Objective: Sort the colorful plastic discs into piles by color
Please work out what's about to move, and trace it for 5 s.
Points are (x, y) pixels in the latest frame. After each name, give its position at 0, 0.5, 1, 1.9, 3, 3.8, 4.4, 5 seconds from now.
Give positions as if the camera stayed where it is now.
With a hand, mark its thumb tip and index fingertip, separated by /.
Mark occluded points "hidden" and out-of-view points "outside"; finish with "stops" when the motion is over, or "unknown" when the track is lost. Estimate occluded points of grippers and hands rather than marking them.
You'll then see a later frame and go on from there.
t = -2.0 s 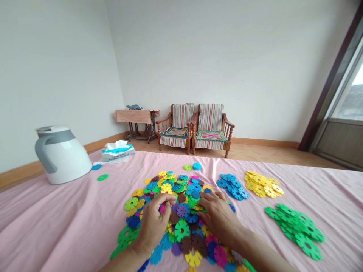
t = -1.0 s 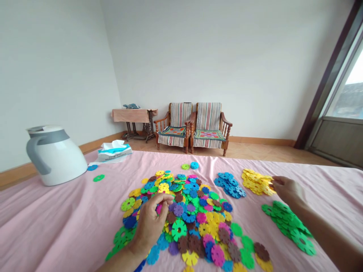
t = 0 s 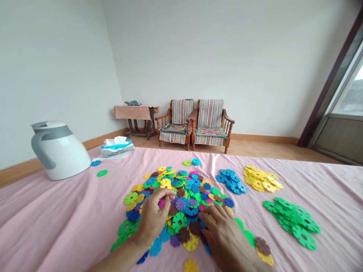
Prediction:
green plastic disc: hidden hidden hidden hidden hidden (219, 230) (215, 239) (281, 203)
left hand: (169, 196)/(176, 196) (170, 196)/(176, 195) (170, 196)/(176, 195) outside (187, 223)/(194, 220) (199, 246)/(210, 245) (195, 243)/(209, 231) (196, 244)/(207, 240)
right hand: (204, 232)/(196, 228) (189, 254)/(189, 241) (192, 264)/(187, 241) unknown

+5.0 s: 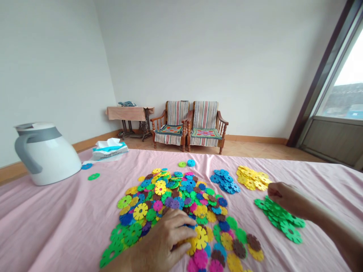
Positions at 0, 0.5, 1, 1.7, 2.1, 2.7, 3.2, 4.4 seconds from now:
green plastic disc: hidden hidden hidden (226, 216) (249, 197) (295, 207) stops
left hand: (191, 245)/(201, 240) (192, 252)/(204, 248) (191, 251)/(202, 248) (192, 248)/(203, 244) (191, 249)/(203, 244) (195, 255)/(206, 258) (189, 239)/(199, 241) (189, 237)/(198, 241)
right hand: (274, 198)/(276, 202) (230, 226)/(221, 224) (234, 240)/(222, 228) (223, 223)/(217, 225) (247, 189)/(249, 197) (247, 186)/(245, 192) (213, 220)/(199, 213) (223, 231)/(217, 219)

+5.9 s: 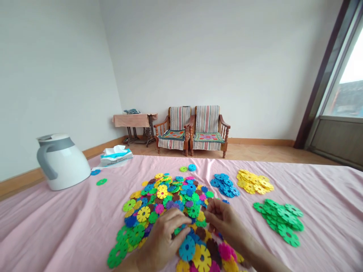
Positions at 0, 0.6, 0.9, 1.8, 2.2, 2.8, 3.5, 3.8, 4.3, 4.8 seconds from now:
light blue plastic disc: (187, 248) (188, 239) (186, 238) (191, 164) stops
left hand: (188, 229)/(193, 227) (186, 261)/(197, 236) (187, 261)/(189, 236) (192, 162)/(190, 160) (192, 166)/(191, 163) (194, 164)/(193, 161) (197, 168)/(197, 166) (197, 167)/(198, 164) (189, 193)/(194, 194) (176, 204)/(182, 205)
right hand: (203, 213)/(209, 217) (212, 199)/(215, 208) (220, 196)/(220, 203) (215, 199)/(215, 208) (213, 200)/(215, 209) (213, 201)/(215, 211) (213, 203)/(214, 211) (214, 203)/(214, 210) (208, 221)/(206, 225) (185, 255)/(183, 239)

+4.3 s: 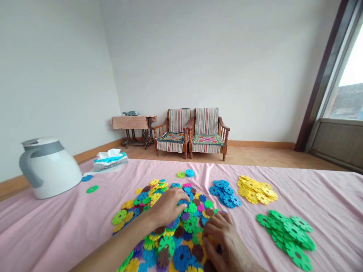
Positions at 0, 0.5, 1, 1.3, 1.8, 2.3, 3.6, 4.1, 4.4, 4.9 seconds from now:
blue plastic disc: (182, 258) (181, 260) (208, 220) (231, 208) hidden hidden hidden hidden hidden hidden
green plastic disc: hidden hidden hidden hidden hidden hidden (200, 235) (204, 225) (242, 231) (314, 241)
left hand: (185, 204)/(191, 206) (171, 219)/(177, 220) (169, 222)/(176, 223) (169, 222)/(176, 225) (169, 222)/(176, 225) (169, 223)/(176, 227) (166, 219)/(173, 221) stops
right hand: (206, 239)/(204, 244) outside/(178, 261) (209, 218)/(207, 226) (230, 203)/(232, 209) (221, 214)/(215, 212) (232, 233)/(226, 241) (202, 239)/(198, 226) (210, 220)/(206, 225) (274, 204)/(275, 214) (232, 208)/(226, 209)

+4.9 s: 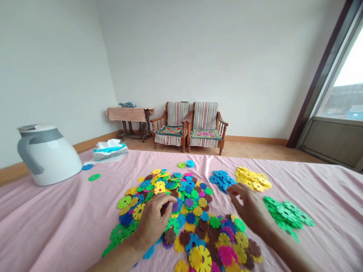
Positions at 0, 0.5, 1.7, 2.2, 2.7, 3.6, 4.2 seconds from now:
green plastic disc: hidden hidden (202, 211) (247, 201) (265, 213) (308, 241) (308, 241)
left hand: (171, 203)/(177, 204) (172, 203)/(178, 205) (172, 203)/(178, 206) (172, 204)/(178, 206) (172, 203)/(178, 205) (173, 205)/(180, 206) (186, 226)/(192, 206)
right hand: (232, 193)/(226, 194) (202, 218)/(197, 217) (208, 213)/(201, 203) (245, 195)/(245, 200) (242, 202)/(239, 202) (200, 199)/(196, 206) (189, 211)/(192, 223)

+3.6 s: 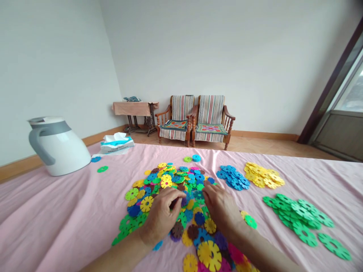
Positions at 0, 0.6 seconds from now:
left hand: (180, 198)/(187, 200) (193, 220)/(200, 201)
right hand: (207, 193)/(203, 201) (197, 206)/(199, 218)

